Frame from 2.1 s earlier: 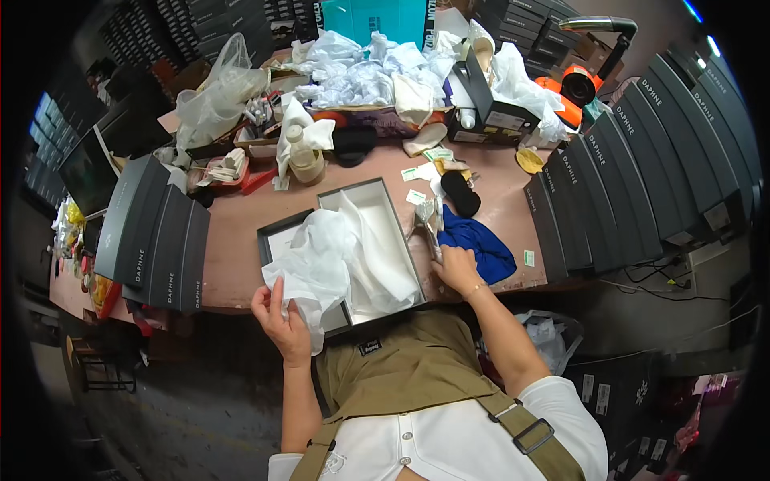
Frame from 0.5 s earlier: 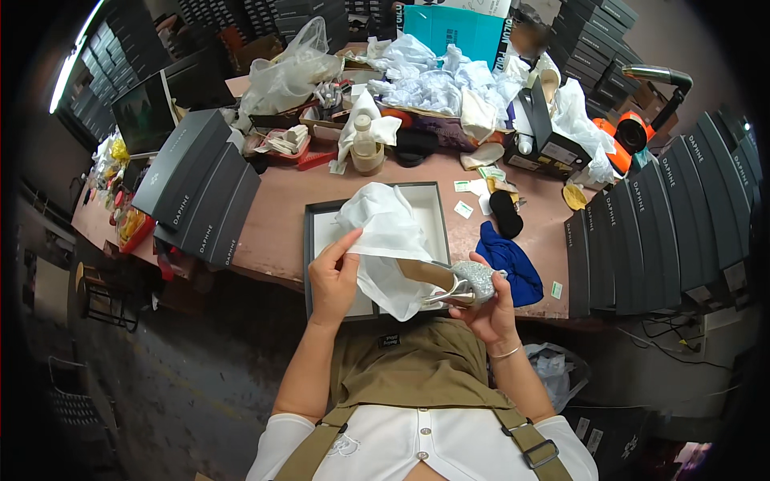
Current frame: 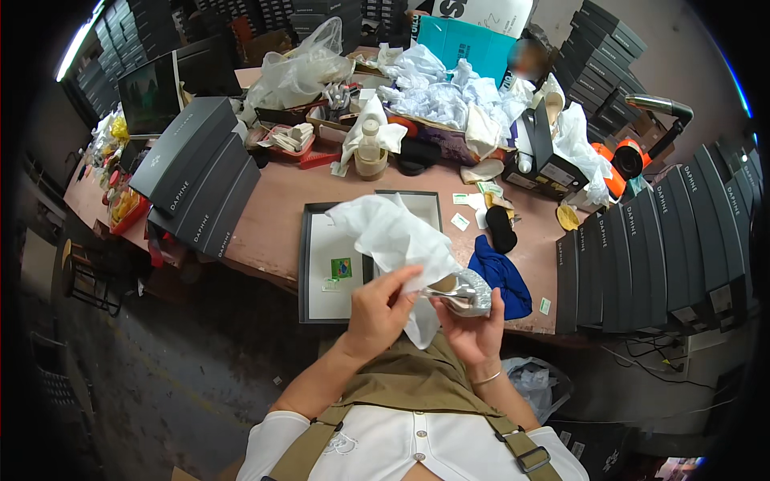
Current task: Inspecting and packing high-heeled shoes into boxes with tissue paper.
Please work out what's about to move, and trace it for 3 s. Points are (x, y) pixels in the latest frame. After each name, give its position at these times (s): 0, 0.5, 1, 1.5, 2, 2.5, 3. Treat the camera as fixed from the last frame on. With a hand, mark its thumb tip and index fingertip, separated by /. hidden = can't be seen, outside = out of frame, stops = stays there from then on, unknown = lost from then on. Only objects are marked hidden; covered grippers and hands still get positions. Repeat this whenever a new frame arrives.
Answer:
grey shoebox base: (419, 214) (419, 214) (419, 214) (419, 214) (419, 214) (419, 214) (420, 280)
grey shoebox lid: (333, 265) (333, 265) (333, 265) (333, 265) (333, 265) (339, 236) (396, 254)
white shoe dust bag: (397, 247) (443, 258) (335, 248) (478, 271) (399, 257) (404, 258) hidden
left hand: (414, 289)/(416, 269) (464, 369)/(484, 355) (302, 283)/(277, 234) (437, 246)/(435, 224) (395, 259)/(400, 243) (343, 267)/(343, 270) (363, 270)/(353, 257)
right hand: (499, 287)/(459, 277) (469, 276)/(448, 257) (390, 362)/(375, 344) (481, 269)/(477, 266) (398, 239)/(410, 213) (438, 231)/(441, 212) (417, 249)/(423, 252)

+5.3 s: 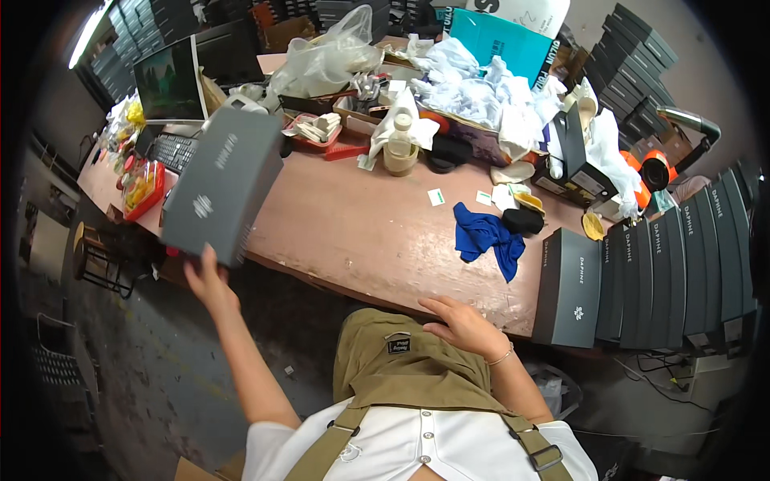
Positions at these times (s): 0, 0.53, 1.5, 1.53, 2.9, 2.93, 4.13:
grey shoebox base: hidden (449, 286) (487, 270) stops
grey shoebox lid: hidden (434, 273) (340, 291) stops
white shoe dust bag: hidden hidden (444, 303) (444, 303) (465, 274) (468, 273) (408, 256)
left hand: (212, 244)/(195, 247) (403, 295)/(398, 293) (388, 261)/(382, 227) (414, 265)/(406, 232) (441, 291)/(446, 281) (441, 292)/(446, 282) (418, 295)/(412, 268)
right hand: (431, 328)/(429, 300) (460, 294)/(468, 294) (460, 283)/(462, 249) (462, 280)/(461, 249) (468, 245)/(463, 228) (468, 245)/(464, 226) (422, 365)/(413, 357)

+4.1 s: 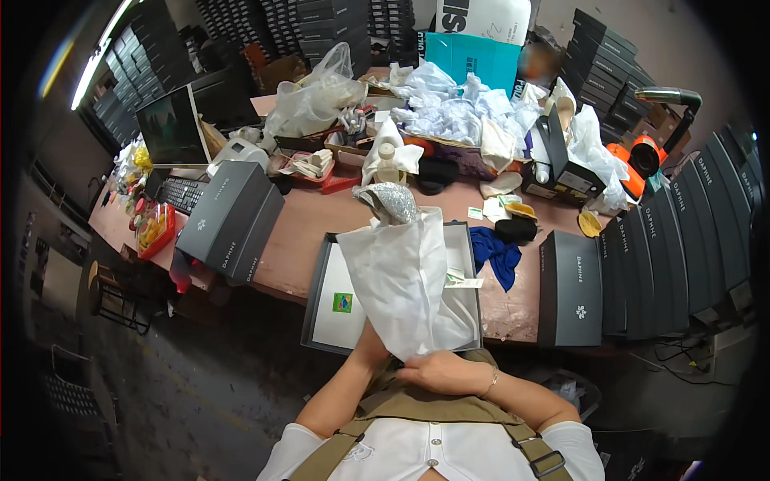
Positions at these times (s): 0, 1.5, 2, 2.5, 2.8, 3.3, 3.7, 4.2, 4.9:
white shoe dust bag: (401, 277) (343, 266) stops
silver high-heeled shoe: (389, 210) (404, 331) (415, 320) (427, 338) (439, 344) (475, 342) (471, 330) (445, 330) (436, 310)
white tissue paper: hidden (399, 272) (446, 286) (466, 290) (597, 379) (547, 403) (559, 397) stops
left hand: (409, 311)/(403, 287) (368, 304)/(403, 309) (404, 307)/(403, 288) (420, 310)/(450, 332) (423, 318)/(439, 340) (453, 316)/(468, 336) (435, 299)/(466, 319) (422, 311)/(445, 318) (393, 306)/(421, 295)
right hand: (420, 377)/(410, 370) (430, 323)/(431, 321) (477, 313)/(459, 302) (487, 299)/(489, 282) (620, 375)/(620, 368) (533, 404)/(537, 402) (557, 373)/(560, 368) (465, 307)/(474, 279) (406, 317)/(421, 303)

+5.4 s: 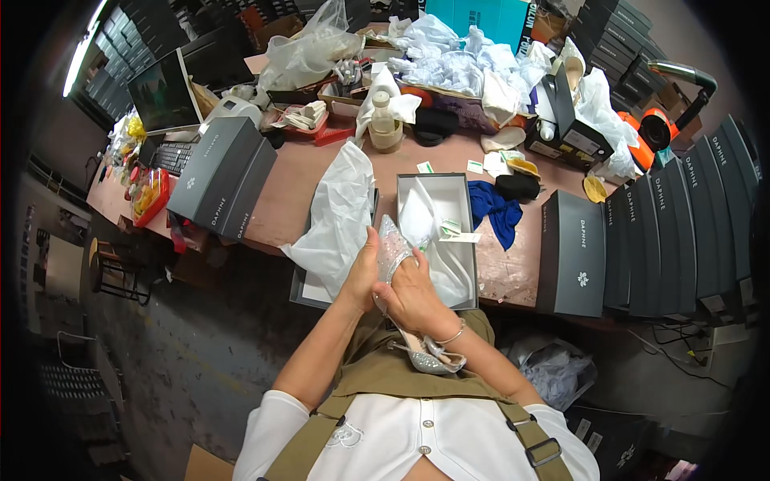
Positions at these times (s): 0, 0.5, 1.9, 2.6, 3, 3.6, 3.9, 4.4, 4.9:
silver high-heeled shoe: (404, 295) (358, 287) (364, 294) (346, 232) stops
white shoe dust bag: (421, 222) (421, 222) (421, 222) (424, 235) (411, 253) (365, 239) (362, 253) (396, 238) (426, 233)
silver high-heeled shoe: hidden hidden hidden hidden hidden hidden (431, 229) (512, 284) (496, 240)
left hand: (366, 231)/(405, 238) (351, 276)/(377, 287) (357, 307)/(369, 282) (409, 283)/(397, 245) (382, 259)/(350, 224) (306, 231)/(328, 216) (290, 231)/(322, 212) (284, 221)/(290, 212) (432, 259)/(443, 250)
right hand: (374, 287)/(388, 266) (417, 291)/(415, 256) (410, 294)/(399, 257) (427, 279)/(431, 268) (423, 271)/(410, 253) (372, 313)/(365, 298) (446, 259)/(436, 236) (525, 287)/(504, 274) (497, 294)/(511, 272)

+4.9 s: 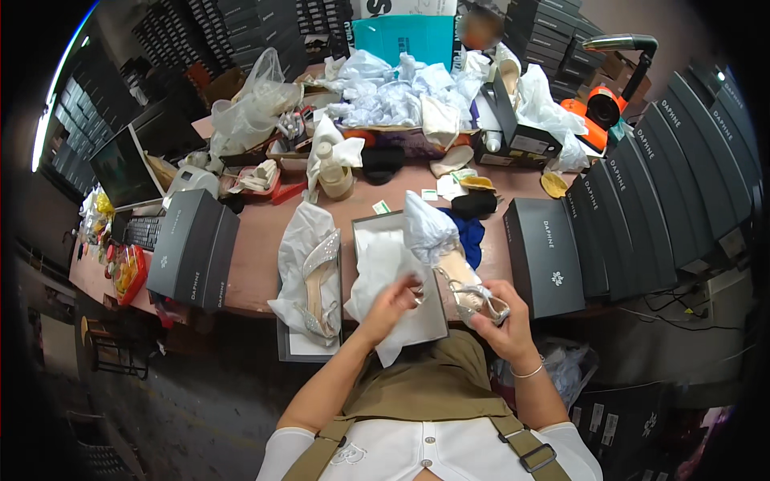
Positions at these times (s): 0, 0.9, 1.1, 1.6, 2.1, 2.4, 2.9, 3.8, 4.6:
silver high-heeled shoe: (319, 285) (319, 285) (319, 285) (319, 285) (319, 285) (319, 285) (319, 285) (329, 307) (364, 339)
silver high-heeled shoe: (457, 271) (386, 336) (381, 334) (371, 324) (374, 315) (386, 334) (395, 350) (410, 301) (428, 323)
white tissue paper: (428, 228) (356, 272) (355, 273) (389, 250) (377, 237) stops
left hand: (402, 299)/(413, 286) (370, 299)/(407, 304) (369, 301)/(410, 307) (332, 302)/(382, 295) (335, 306)/(371, 287) (338, 282)/(358, 274) (348, 298)/(361, 287) (324, 313)/(327, 303) (357, 350)/(358, 329)
right hand: (468, 322)/(479, 297) (404, 289)/(387, 255) (398, 290)/(390, 274) (396, 275)/(393, 270) (339, 301)/(350, 286) (348, 337)/(363, 312) (401, 369)/(384, 357) (423, 314)/(419, 294) (441, 336)/(445, 309)

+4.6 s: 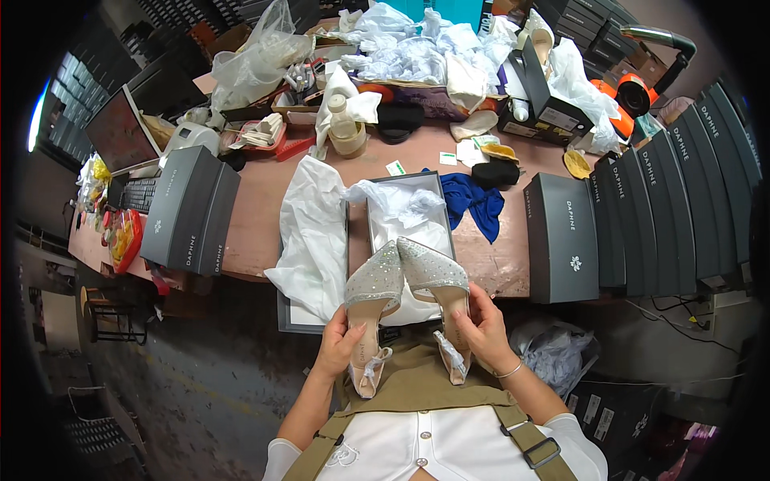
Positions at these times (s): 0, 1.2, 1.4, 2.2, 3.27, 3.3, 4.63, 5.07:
silver high-heeled shoe: (371, 313) (362, 305) (337, 308) (307, 281) (300, 244) stops
white shoe dust bag: (411, 247) (411, 247) (411, 247) (411, 247) (411, 247) (411, 247) (461, 200) (496, 179)
silver high-heeled shoe: (443, 301) (437, 279) (436, 237) (386, 251) (389, 243) (390, 244) (308, 254) (338, 250)
black oval sponge: (494, 173) (494, 173) (494, 173) (464, 220) (453, 255) (452, 256) (419, 333) (501, 234)
left hand: (363, 324)/(364, 301) (371, 312)/(402, 299) (343, 301)/(370, 279) (312, 256)/(326, 245) (395, 267)/(376, 241) (407, 267)/(389, 237) (305, 264)/(323, 243) (327, 266)/(351, 246)
right hand: (454, 313)/(460, 284) (442, 280)/(409, 278) (434, 245)/(423, 239) (478, 223)/(472, 202) (464, 257)/(455, 238) (461, 259)/(453, 240) (446, 338)/(423, 324) (502, 204)/(512, 168)

